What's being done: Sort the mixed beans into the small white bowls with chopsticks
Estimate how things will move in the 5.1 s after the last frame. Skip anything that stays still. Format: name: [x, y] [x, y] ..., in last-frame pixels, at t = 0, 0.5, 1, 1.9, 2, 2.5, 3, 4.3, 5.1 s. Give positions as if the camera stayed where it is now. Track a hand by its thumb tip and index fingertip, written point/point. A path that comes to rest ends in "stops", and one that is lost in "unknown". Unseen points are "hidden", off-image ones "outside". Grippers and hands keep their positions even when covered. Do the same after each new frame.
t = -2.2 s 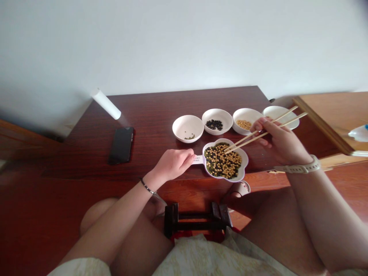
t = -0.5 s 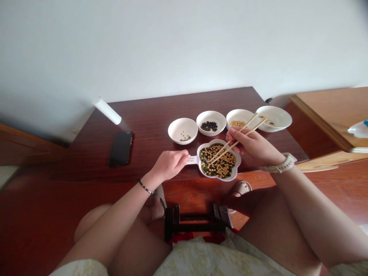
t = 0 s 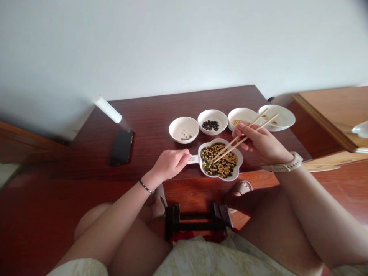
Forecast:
pair of wooden chopsticks: [243, 136] [245, 136] [272, 118] [238, 118] [237, 123] [236, 136] [243, 133] stops
right hand: [239, 124]/[238, 138] [242, 123]/[240, 137] [269, 106]/[270, 117] [238, 105]/[235, 117] [236, 110]/[234, 122] [231, 125]/[231, 137] [239, 121]/[238, 134] [241, 125]/[240, 137] [243, 119]/[243, 132]

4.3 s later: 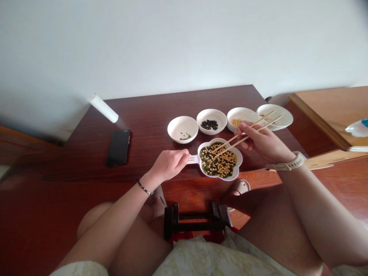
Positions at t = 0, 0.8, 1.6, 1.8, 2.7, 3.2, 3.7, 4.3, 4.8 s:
pair of wooden chopsticks: [245, 134] [245, 131] [240, 130] [236, 135] [245, 129] [255, 127] [265, 124] [250, 131] [251, 131]
right hand: [241, 124]/[240, 137] [242, 119]/[243, 132] [238, 118]/[237, 129] [232, 124]/[232, 136] [242, 117]/[242, 128] unknown

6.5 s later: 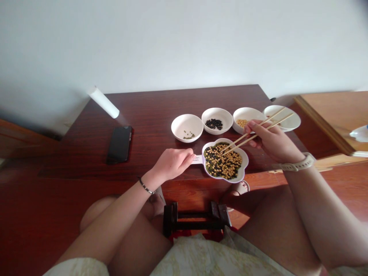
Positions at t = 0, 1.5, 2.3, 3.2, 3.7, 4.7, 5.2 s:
pair of wooden chopsticks: [255, 133] [255, 131] [262, 130] [273, 129] [259, 135] [290, 129] [273, 136]
right hand: [248, 124]/[246, 134] [251, 121]/[249, 133] [257, 120]/[255, 132] [270, 118]/[269, 129] [255, 124]/[253, 137] [286, 118]/[286, 126] [263, 128]/[262, 142]

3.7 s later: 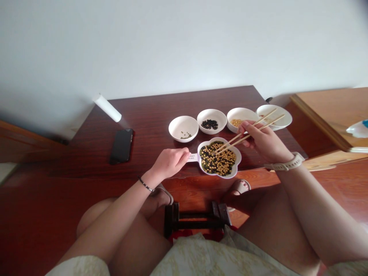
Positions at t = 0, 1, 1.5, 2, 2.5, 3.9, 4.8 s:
pair of wooden chopsticks: [247, 133] [276, 126] [259, 133] [256, 136] [256, 135] [256, 134] [233, 123]
right hand: [243, 122]/[242, 134] [271, 116]/[272, 124] [250, 126]/[250, 139] [249, 127]/[250, 140] [250, 126]/[250, 138] [251, 123]/[251, 134] [233, 111]/[232, 122]

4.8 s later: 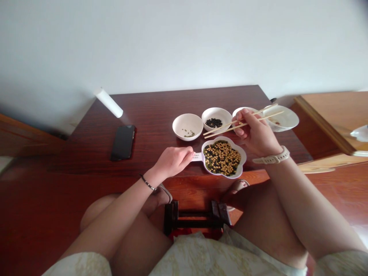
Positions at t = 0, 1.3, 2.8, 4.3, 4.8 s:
pair of wooden chopsticks: [243, 122] [245, 137] [244, 133] [242, 134] [265, 121]
right hand: [243, 109]/[241, 121] [241, 125]/[242, 138] [241, 122]/[239, 134] [240, 123]/[240, 134] [261, 110]/[262, 120]

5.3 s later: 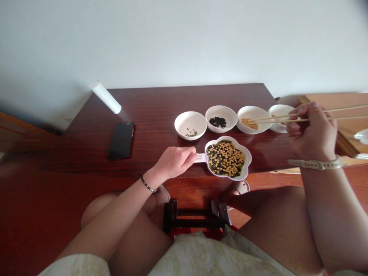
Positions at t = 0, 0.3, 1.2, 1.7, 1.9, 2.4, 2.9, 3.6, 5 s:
pair of wooden chopsticks: [308, 117] [265, 132] [263, 132] [282, 115] [283, 115] [265, 130] [260, 131] [269, 126] [260, 130]
right hand: [304, 105]/[302, 115] [260, 121]/[258, 133] [258, 120]/[257, 134] [284, 101]/[278, 113] [284, 102]/[279, 114] [262, 119]/[260, 130] [255, 122]/[252, 135] [268, 113]/[268, 125] [256, 120]/[252, 133]

